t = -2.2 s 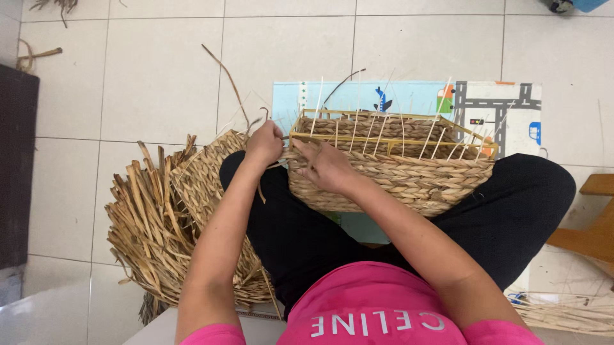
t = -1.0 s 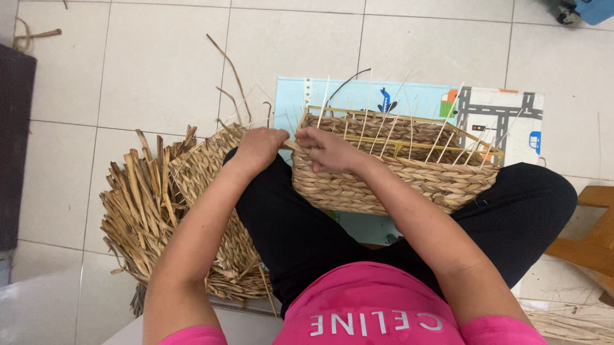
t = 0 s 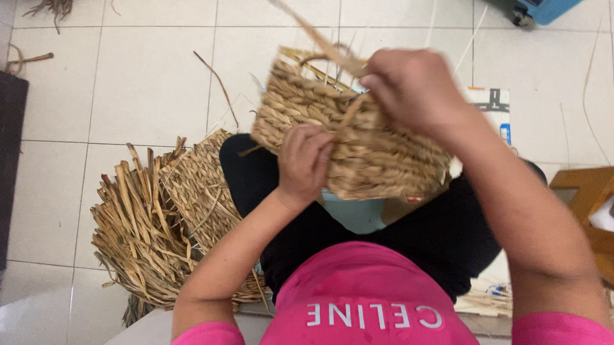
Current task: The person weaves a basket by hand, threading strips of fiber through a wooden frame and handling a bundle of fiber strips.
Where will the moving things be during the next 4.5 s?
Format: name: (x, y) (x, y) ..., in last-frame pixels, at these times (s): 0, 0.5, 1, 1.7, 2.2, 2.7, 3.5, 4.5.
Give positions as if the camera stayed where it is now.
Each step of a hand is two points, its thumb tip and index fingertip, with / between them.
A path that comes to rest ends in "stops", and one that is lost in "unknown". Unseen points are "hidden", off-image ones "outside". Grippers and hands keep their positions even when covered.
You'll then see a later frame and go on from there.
woven basket with yellow frame: (350, 134) (356, 144) (355, 149) (348, 148) (346, 145) (349, 142) (345, 144) (352, 145)
left hand: (331, 146)/(331, 134) (319, 161)/(294, 139) (389, 186)/(400, 172) (415, 149)/(417, 134) (415, 156)/(413, 152) (408, 155)/(411, 134) (416, 153)/(411, 145) (378, 189)/(380, 185)
right hand: (362, 79)/(372, 79) (429, 152)/(436, 150) (427, 153)/(433, 148) (436, 170)/(430, 163) (441, 167)/(431, 161) (423, 147)/(421, 142) (417, 157)/(423, 148) (421, 151)/(422, 146)

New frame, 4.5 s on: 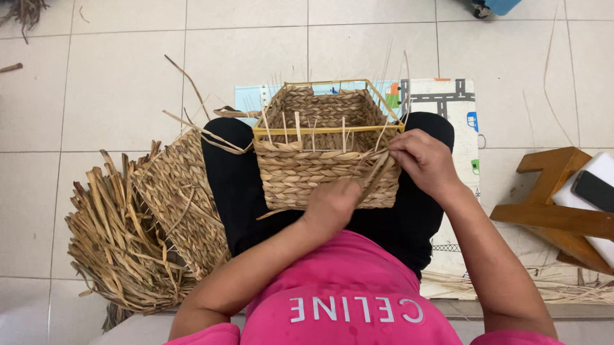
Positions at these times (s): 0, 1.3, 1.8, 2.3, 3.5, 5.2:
woven basket with yellow frame: (328, 149) (329, 149) (331, 149) (329, 152) (354, 144) (354, 144)
tied bundle of dried fiber strips: (120, 241) (120, 241) (120, 241) (120, 241) (107, 253) outside
left hand: (354, 191)/(356, 187) (355, 164)/(360, 155) (358, 148)/(358, 144) (380, 173)/(371, 159) (189, 259)/(184, 259) outside
right hand: (392, 152)/(392, 147) (396, 152)/(396, 148) (396, 153)/(396, 149) (398, 158)/(397, 152) (429, 160)/(432, 161) (438, 167)/(441, 165)

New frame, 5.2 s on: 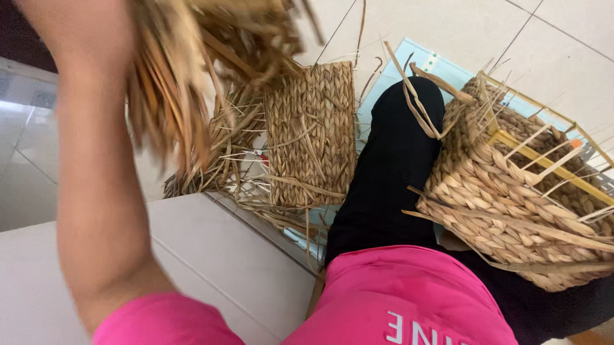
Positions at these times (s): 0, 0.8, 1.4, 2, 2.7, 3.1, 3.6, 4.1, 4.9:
tied bundle of dried fiber strips: (197, 53) (303, 123) (300, 143) (415, 49) (369, 23) (378, 17) (398, 33) (400, 42) (389, 44)
left hand: (146, 13)/outside (287, 186)/(286, 186) (294, 129)/(293, 110) (377, 122)/outside outside outside outside (424, 10)/(397, 2) outside
right hand: (583, 264)/(588, 264) (578, 270)/(584, 268) (372, 186)/(374, 137) (400, 37)/(406, 5) (382, 71)/(398, 71) (410, 76)/(420, 78) (407, 89)/(417, 83) (424, 92)/(433, 91) (410, 171)/(410, 166)

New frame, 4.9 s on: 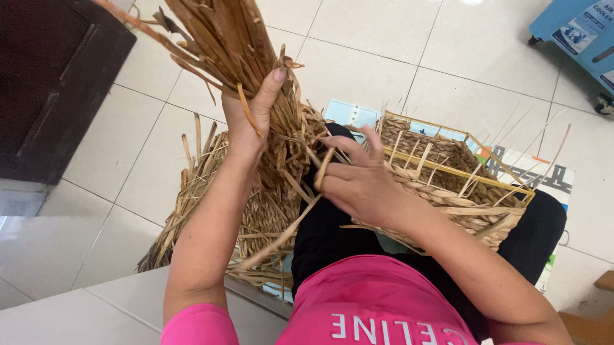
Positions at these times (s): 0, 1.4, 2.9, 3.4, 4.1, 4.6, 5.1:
tied bundle of dried fiber strips: (269, 105) (269, 117) (247, 195) (246, 199) (253, 180) stops
long golden fiber strip: hidden hidden hidden hidden hidden (336, 161) (460, 223)
left hand: (284, 76)/(267, 63) (284, 112)/(278, 123) (276, 288)/(281, 279) (287, 313)/(295, 295) (249, 195)/(240, 202) (332, 224)/(333, 216) (318, 199)/(321, 192)
right hand: (324, 191)/(323, 187) (329, 129)/(327, 127) (339, 140)/(335, 138) (347, 173)/(343, 170) (369, 212)/(364, 208) (351, 238)/(343, 208) (562, 254)/(563, 260)

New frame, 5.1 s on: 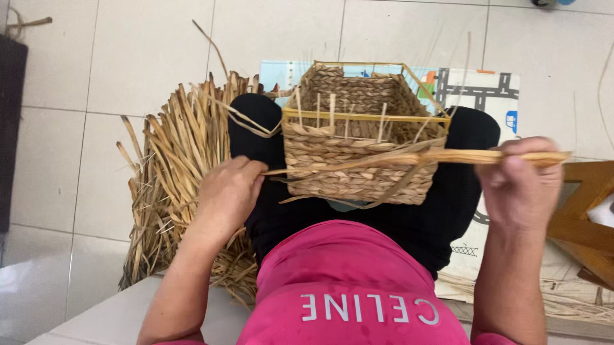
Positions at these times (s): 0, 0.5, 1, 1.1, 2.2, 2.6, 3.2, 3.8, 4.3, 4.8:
woven basket with yellow frame: (363, 134) (363, 134) (363, 134) (363, 134) (348, 124) (344, 125) (349, 127) (349, 130) (345, 130) (344, 130)
long golden fiber strip: (408, 158) (306, 190) (289, 177) (290, 178) (315, 166) (309, 166) (306, 194) (316, 196) (316, 177) (319, 186)
left hand: (264, 176)/(265, 167) (383, 190)/(381, 178) (361, 155)/(365, 146) (371, 156)/(373, 150) (423, 132)/(425, 123) (419, 139)/(421, 133) (416, 171)/(420, 148) (359, 169)/(362, 152) (386, 241)/(388, 238) (403, 156)/(403, 145)
right hand: (510, 160)/(511, 165) (399, 186)/(397, 181) (429, 154)/(427, 148) (429, 144)/(427, 135) (434, 151)/(435, 145) (441, 147)/(440, 139) (425, 147)/(422, 138) (405, 154)/(408, 142) (407, 145)/(414, 137) (414, 147)/(414, 135)

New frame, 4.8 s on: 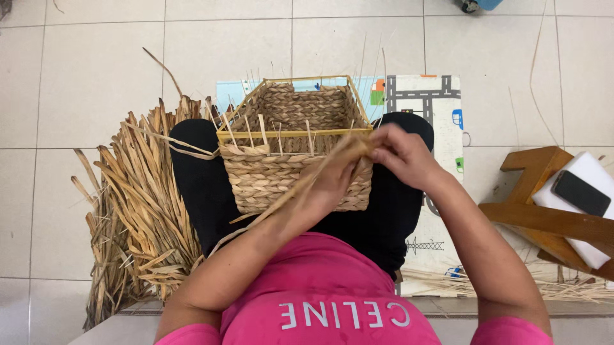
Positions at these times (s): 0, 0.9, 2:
long golden fiber strip: (283, 199) (349, 156) (294, 188)
left hand: (359, 164)/(359, 154) (333, 167)/(336, 163) (368, 199)/(359, 192)

